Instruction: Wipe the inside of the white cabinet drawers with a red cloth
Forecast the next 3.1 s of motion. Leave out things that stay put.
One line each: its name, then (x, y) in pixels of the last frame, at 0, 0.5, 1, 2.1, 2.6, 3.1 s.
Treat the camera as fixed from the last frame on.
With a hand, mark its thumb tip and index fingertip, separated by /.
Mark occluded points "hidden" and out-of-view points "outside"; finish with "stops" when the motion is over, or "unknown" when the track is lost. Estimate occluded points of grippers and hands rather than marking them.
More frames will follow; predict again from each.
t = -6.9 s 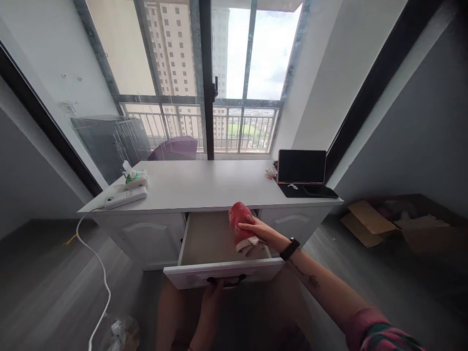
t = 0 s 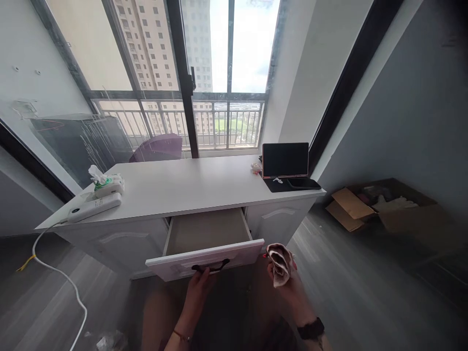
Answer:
red cloth with white edge: (279, 264) (268, 276) (263, 286) (221, 312) (217, 314) (215, 311)
white drawer with black handle: (208, 261) (207, 235) (208, 224) (208, 230) stops
left hand: (209, 268)/(208, 269) (207, 239)/(204, 244) (208, 224)/(206, 230) (212, 321)/(213, 305) (208, 322)/(214, 303) unknown
right hand: (286, 256)/(284, 252) (276, 269)/(272, 264) (268, 281)/(263, 287) (242, 278)/(240, 275) (235, 268)/(233, 268) (236, 274)/(236, 261)

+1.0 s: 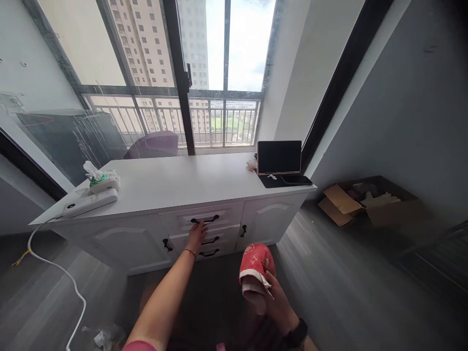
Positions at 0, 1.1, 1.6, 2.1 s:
red cloth with white edge: (256, 273) (217, 297) (213, 298) (211, 296)
left hand: (204, 219)/(202, 224) (209, 305)/(210, 292) (205, 305)/(211, 290) unknown
right hand: (260, 268)/(256, 274) (237, 265)/(235, 264) (230, 257)/(228, 257) (231, 262)/(231, 251)

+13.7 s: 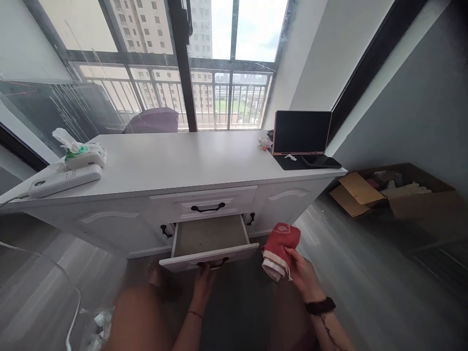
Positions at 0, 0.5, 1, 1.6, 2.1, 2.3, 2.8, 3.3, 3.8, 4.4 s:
red cloth with white edge: hidden (279, 241) (261, 250) (226, 317) outside outside outside outside outside (233, 311)
white drawer with black handle: (211, 258) (210, 229) stops
left hand: (209, 265)/(206, 262) (209, 231)/(206, 232) (229, 245)/(229, 243) outside/(220, 314) outside/(207, 332) unknown

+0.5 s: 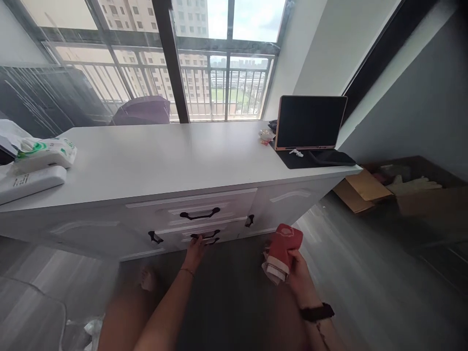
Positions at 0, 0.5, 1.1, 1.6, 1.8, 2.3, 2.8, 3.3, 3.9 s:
red cloth with white edge: (282, 252) (262, 267) outside outside outside outside outside outside outside
left hand: (203, 236)/(200, 237) (224, 260)/(224, 256) outside outside unknown
right hand: (285, 249)/(283, 245) (267, 257)/(261, 260) outside/(225, 347) outside/(222, 335) outside/(221, 336) outside outside outside (264, 306)/(224, 323)

